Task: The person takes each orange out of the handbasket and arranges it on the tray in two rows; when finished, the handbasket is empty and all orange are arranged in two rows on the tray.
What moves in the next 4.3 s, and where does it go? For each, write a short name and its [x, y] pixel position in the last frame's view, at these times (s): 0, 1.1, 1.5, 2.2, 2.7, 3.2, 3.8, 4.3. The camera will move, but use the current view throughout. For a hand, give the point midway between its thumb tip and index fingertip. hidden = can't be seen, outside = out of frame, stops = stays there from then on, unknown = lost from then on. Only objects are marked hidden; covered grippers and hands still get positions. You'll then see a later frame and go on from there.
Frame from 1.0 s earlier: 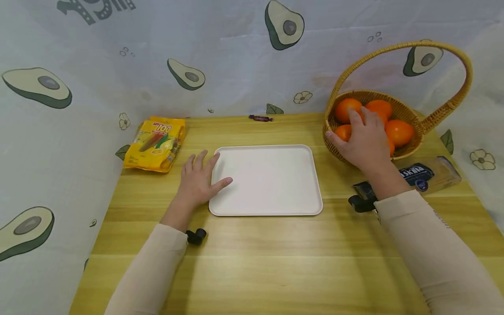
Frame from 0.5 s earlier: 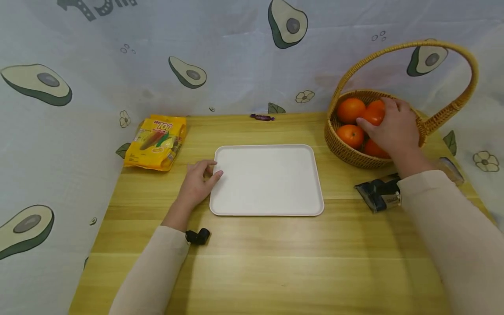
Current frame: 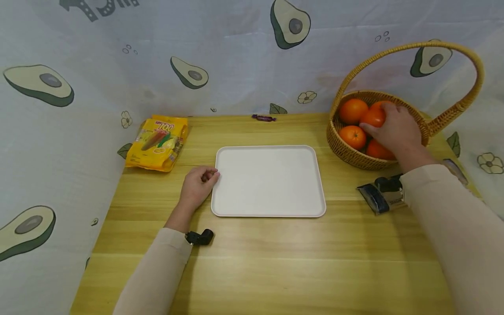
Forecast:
orange: [375, 119] [383, 110] [373, 115] [302, 152] [258, 168] [237, 163] [227, 155] [226, 153]
right hand: [384, 113] [389, 106] [383, 114] [312, 150] [269, 168] [248, 163] [237, 156] [239, 156]

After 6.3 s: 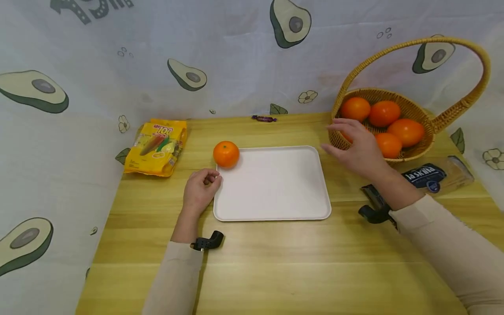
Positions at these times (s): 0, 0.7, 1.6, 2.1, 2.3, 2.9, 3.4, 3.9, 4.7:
orange: [350, 137] [350, 137] [356, 134] [356, 135] [356, 134] [361, 128] [355, 128] [329, 151] [287, 172]
right hand: [335, 138] [378, 132] [366, 134] [364, 135] [365, 136] [371, 124] [364, 128] [338, 153] [295, 171]

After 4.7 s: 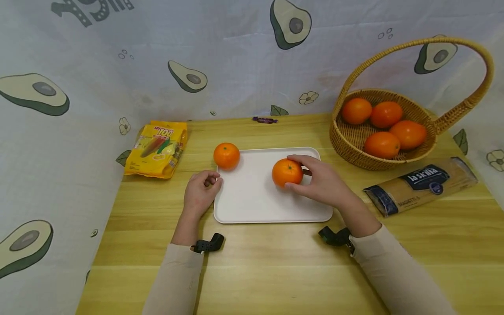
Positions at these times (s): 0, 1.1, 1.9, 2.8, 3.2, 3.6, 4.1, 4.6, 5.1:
orange: [287, 174] [269, 154] stops
right hand: [296, 173] [279, 150] [277, 151] [280, 147] [296, 137] [338, 131] [383, 140] [398, 143] [388, 142]

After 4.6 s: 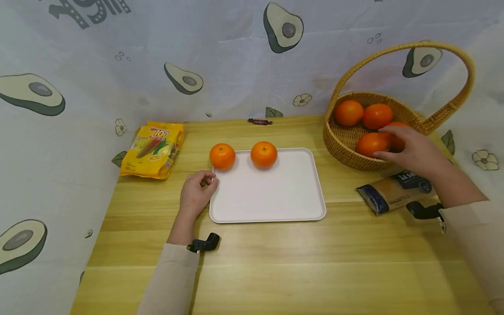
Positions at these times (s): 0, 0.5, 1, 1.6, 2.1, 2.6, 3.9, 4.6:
orange: [373, 145] [369, 144] [356, 141] [359, 142] [362, 136] [358, 134] [301, 153] [305, 154]
right hand: [388, 143] [378, 143] [372, 140] [369, 140] [371, 133] [365, 131] [311, 150] [314, 148]

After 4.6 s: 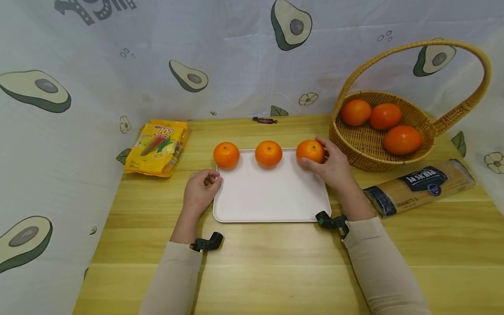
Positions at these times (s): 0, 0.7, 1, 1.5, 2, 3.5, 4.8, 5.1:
right hand: [320, 148] [319, 148] [319, 148] [321, 147] [324, 144] [403, 140] stops

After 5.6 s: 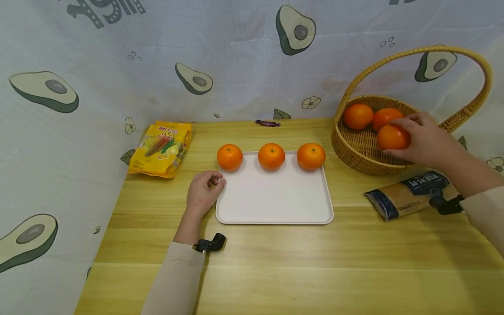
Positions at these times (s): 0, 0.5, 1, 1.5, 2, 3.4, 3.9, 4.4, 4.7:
orange: [394, 138] [379, 131] [341, 155] [308, 191] [264, 213] [227, 207] stops
right hand: [400, 137] [386, 134] [349, 160] [311, 195] [268, 217] [235, 208] stops

